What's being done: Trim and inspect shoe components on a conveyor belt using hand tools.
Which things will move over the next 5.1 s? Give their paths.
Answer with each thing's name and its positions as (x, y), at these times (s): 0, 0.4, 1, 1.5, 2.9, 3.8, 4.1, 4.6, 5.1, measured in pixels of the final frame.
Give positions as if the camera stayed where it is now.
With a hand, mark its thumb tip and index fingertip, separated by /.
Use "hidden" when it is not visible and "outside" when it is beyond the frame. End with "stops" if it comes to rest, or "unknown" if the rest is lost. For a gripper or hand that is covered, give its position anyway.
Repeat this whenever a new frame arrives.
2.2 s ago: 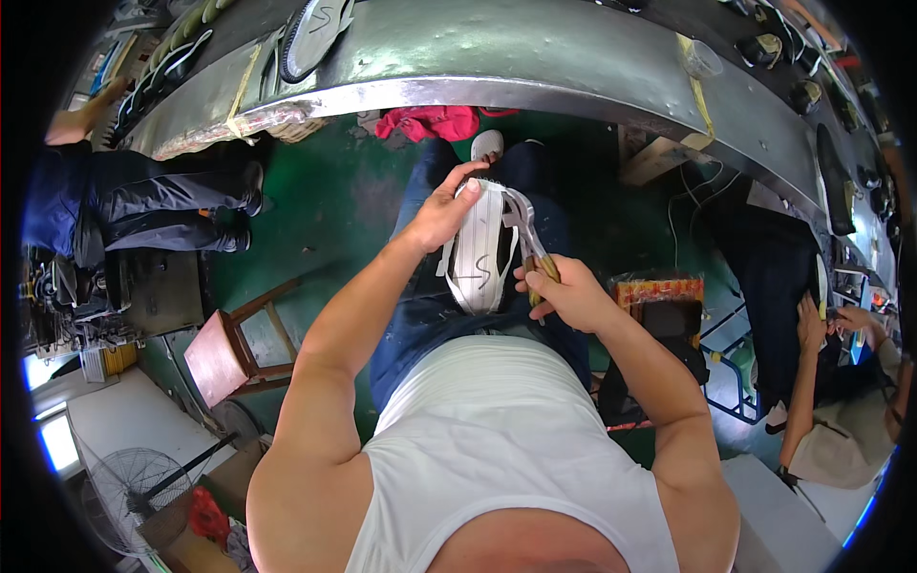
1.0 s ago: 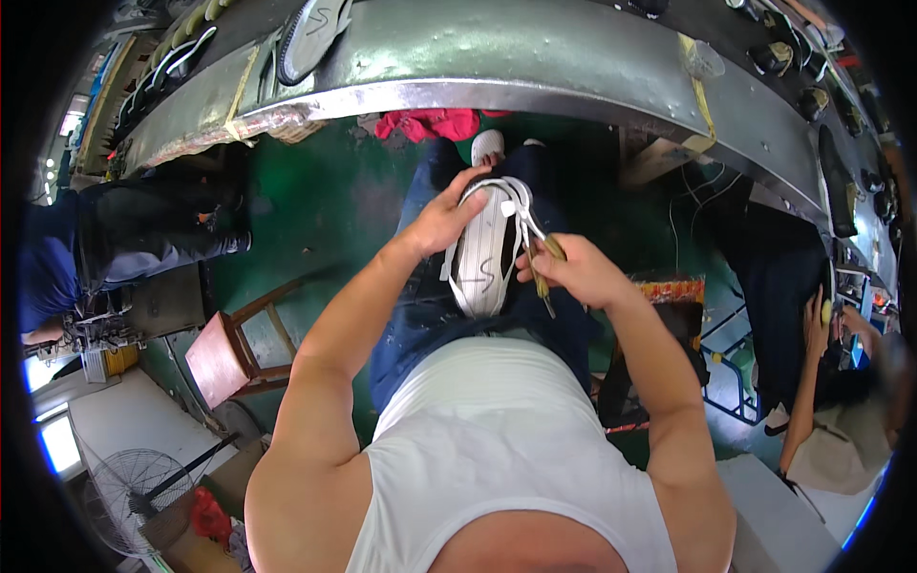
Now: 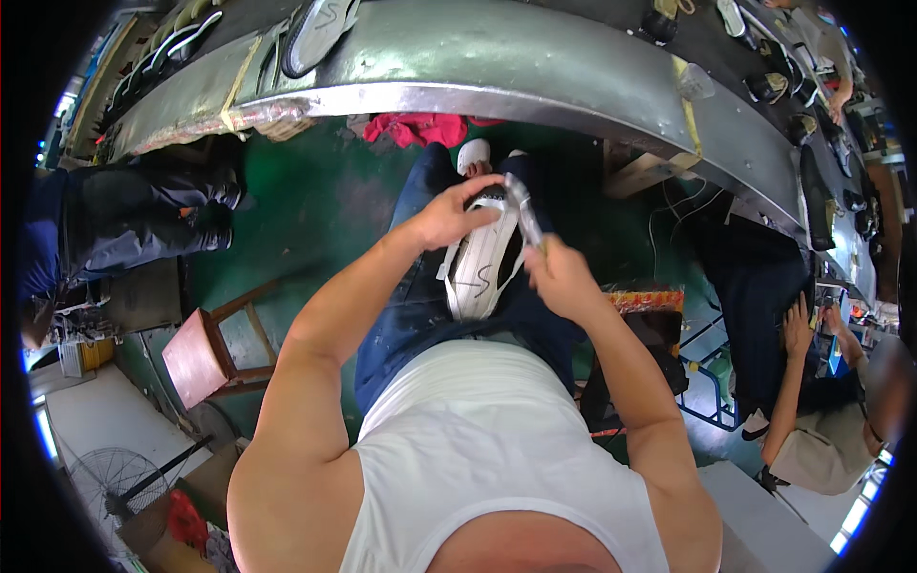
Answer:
metal lasting pliers: (527, 219) (553, 183) (556, 177) (521, 295) (520, 265) (530, 236) (516, 271) (582, 260) (529, 275)
black shoe with white insole: (481, 258) (519, 270) (498, 260) (507, 264) (498, 254) (502, 257) (503, 255) (495, 211) (491, 258)
left hand: (494, 217)/(502, 181) (498, 261)/(506, 231) (479, 269)/(468, 257) (471, 297)/(483, 251) (463, 246)/(466, 231) (485, 283)/(480, 245) (479, 290)/(469, 242) (501, 198)/(482, 156) (479, 247)/(473, 232)
right hand: (530, 255)/(535, 263) (544, 202)/(557, 205) (535, 193)/(548, 209) (541, 321)/(536, 288) (537, 294)/(539, 263) (535, 256)/(548, 249) (524, 290)/(536, 283) (573, 276)/(567, 278) (537, 307)/(535, 298)

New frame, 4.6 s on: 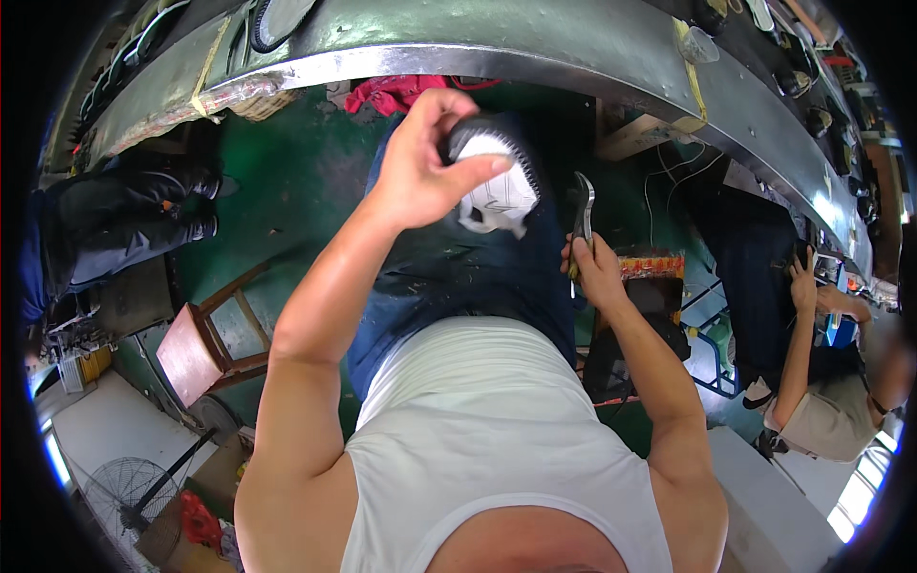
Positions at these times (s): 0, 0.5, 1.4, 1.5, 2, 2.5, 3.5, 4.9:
metal lasting pliers: (583, 222) (527, 239) (514, 212) (510, 219) (538, 243) (521, 165) (518, 262) (521, 242)
black shoe with white insole: (491, 172) (485, 222) (485, 226) (482, 225) (490, 229) (493, 233) (493, 232) (492, 224)
left hand: (498, 158)/(475, 113) (473, 210)/(465, 195) (458, 182)/(478, 190) (464, 182)/(483, 190) (502, 190)/(493, 185) (506, 202)/(485, 189) (515, 207)/(491, 192) (485, 278)/(460, 229)
right hand: (573, 239)/(567, 241) (537, 273)/(534, 263) (532, 241)/(544, 235) (522, 247)/(531, 242) (550, 257)/(532, 265) (529, 195)/(546, 214) (536, 279)/(531, 252) (530, 265)/(541, 263)

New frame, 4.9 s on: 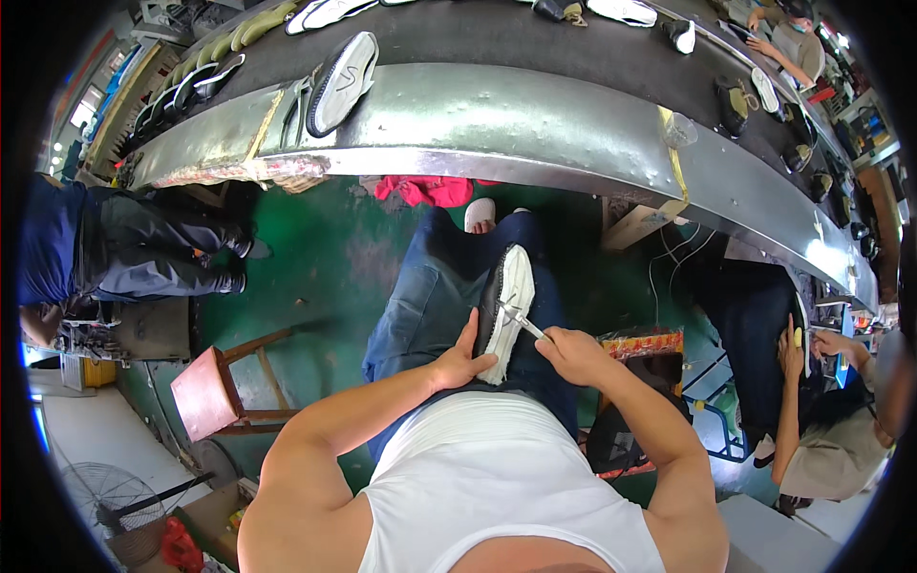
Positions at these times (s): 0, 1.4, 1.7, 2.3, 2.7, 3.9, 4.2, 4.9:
metal lasting pliers: (529, 327) (741, 201) (749, 213) (735, 196) (726, 182) (547, 197) (564, 256) (544, 302)
black shoe with white insole: (504, 312) (634, 60) stops
black shoe with white insole: (341, 83) (341, 83) (341, 83) (341, 83) (341, 83) (297, 200) (472, 307) (492, 291)
pair of black shoes with white insoles: hidden outside outside outside (453, 47) (421, 88) stops
left hand: (495, 359)/(476, 316) outside (486, 1)/(458, 3) (470, 19)/(445, 19) (424, 90)/(392, 88) (310, 235)/(300, 208) (467, 325)/(453, 278) (497, 254)/(497, 216)
right hand: (536, 346)/(546, 346) (737, 211)/(752, 213) (746, 224)/(759, 226) (732, 207)/(747, 209) (724, 193)/(739, 197) (539, 234)/(552, 217) (554, 289)/(566, 280) (548, 337)/(549, 331)

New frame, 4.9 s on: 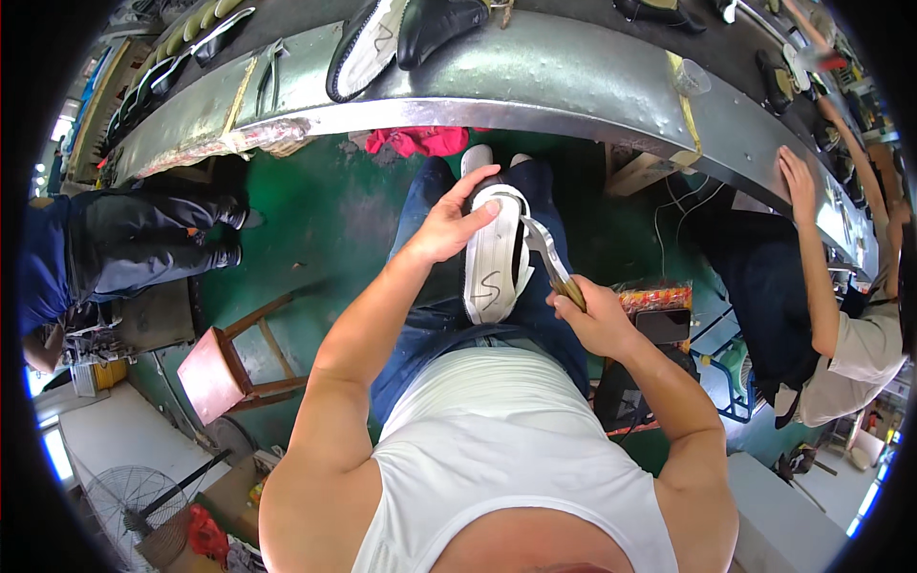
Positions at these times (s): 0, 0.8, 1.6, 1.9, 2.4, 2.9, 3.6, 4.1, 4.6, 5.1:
metal lasting pliers: (552, 261) (525, 246) (501, 235) (515, 216) (522, 169) (550, 181) (557, 265) (512, 287) (522, 245) (522, 223)
black shoe with white insole: (496, 252) (483, 254) (470, 255) (471, 256) (502, 258) (522, 273) (504, 263) (505, 260) stops
left hand: (499, 211)/(497, 169) (487, 227)/(482, 176) (460, 209)/(465, 186) (461, 206)/(461, 184) (488, 282)/(472, 227) (446, 205)/(446, 203) (492, 298)/(482, 249) (455, 242)/(477, 246) (486, 257)/(482, 223) (495, 270)/(484, 229)
right hand: (557, 300)/(558, 291) (522, 269)/(513, 273) (517, 263)/(524, 252) (523, 267)/(523, 269) (515, 199)/(528, 194) (540, 223)/(550, 210) (564, 287)/(573, 280) (530, 311)/(535, 300) (538, 268)/(542, 255) (528, 241)/(543, 241)

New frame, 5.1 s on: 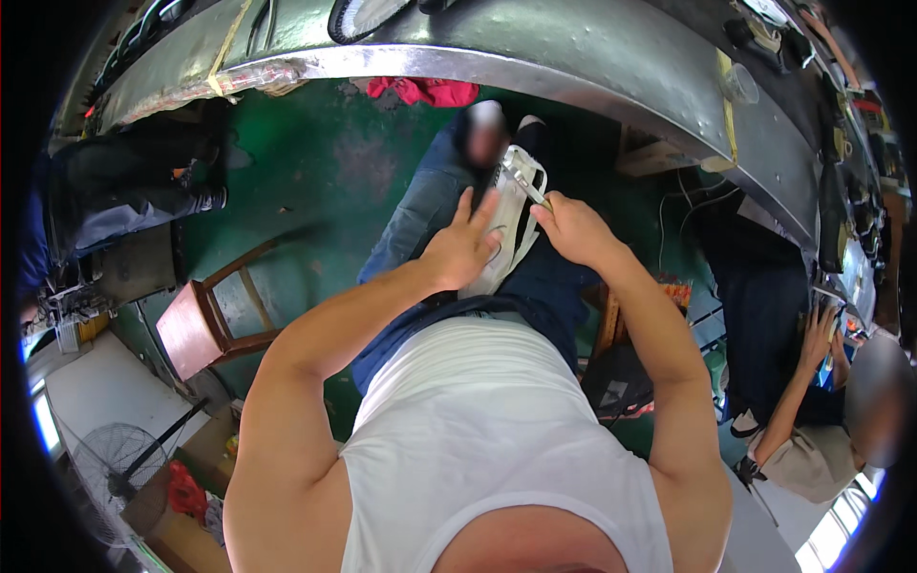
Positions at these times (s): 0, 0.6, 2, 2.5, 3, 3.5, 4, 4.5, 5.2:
metal lasting pliers: (530, 189) (588, 237) (541, 221) (535, 257) (542, 202) (526, 255) (519, 252) (533, 276) (530, 275)
black shoe with white insole: (504, 222) (514, 207) (511, 234) (503, 236) (505, 238) (503, 234) (497, 233) (501, 240) (508, 238)
left hand: (495, 235)/(488, 190) (464, 235)/(464, 159) (507, 192)/(492, 198) (518, 202)/(514, 191) (531, 213)/(510, 192) (529, 209)/(498, 190) (519, 204)/(497, 193) (522, 218)/(498, 197) (524, 232)/(508, 193)
right hand: (535, 209)/(550, 211) (589, 251)/(572, 258) (556, 252)/(569, 251) (534, 273)/(521, 275) (552, 229)/(563, 240) (550, 282)/(551, 250) (544, 277)/(551, 269) (542, 294)/(550, 288) (553, 302)/(559, 296)

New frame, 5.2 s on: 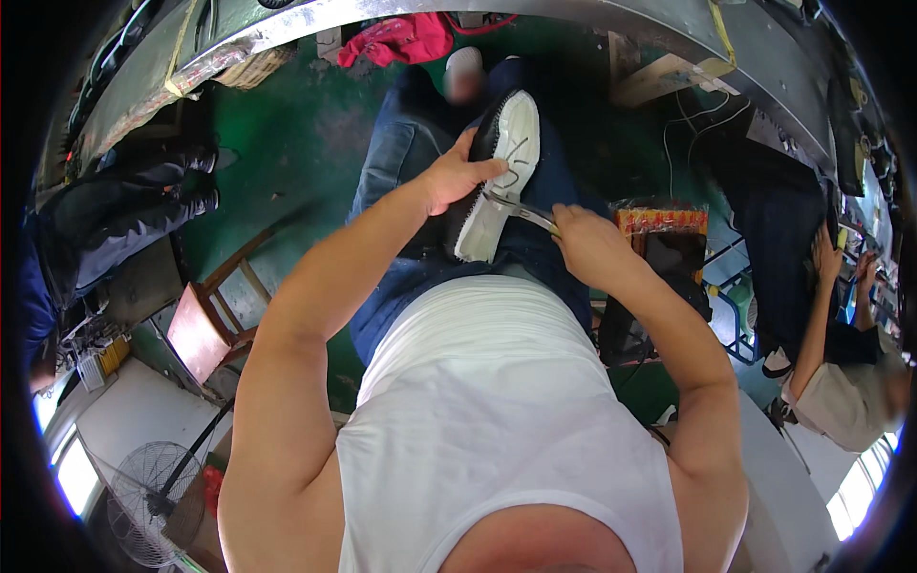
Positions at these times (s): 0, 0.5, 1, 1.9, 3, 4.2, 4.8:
metal lasting pliers: (526, 213) (517, 208) (531, 224) (519, 190) (589, 158) (550, 208) (643, 65)
black shoe with white insole: (496, 178) (495, 169) (503, 174) (494, 178) (484, 177) (502, 186) (485, 143)
left hand: (510, 166)/(490, 132) (479, 212)/(452, 164) (491, 210)/(464, 154) (482, 223)/(457, 173) (459, 210)/(456, 157) (505, 185)/(487, 149) (498, 143)/(475, 103)
right hand: (554, 239)/(561, 233) (529, 226)/(540, 226) (546, 246)/(565, 249) (532, 212)/(553, 216) (589, 176)/(578, 191) (569, 231)/(581, 228) (647, 98)/(659, 86)

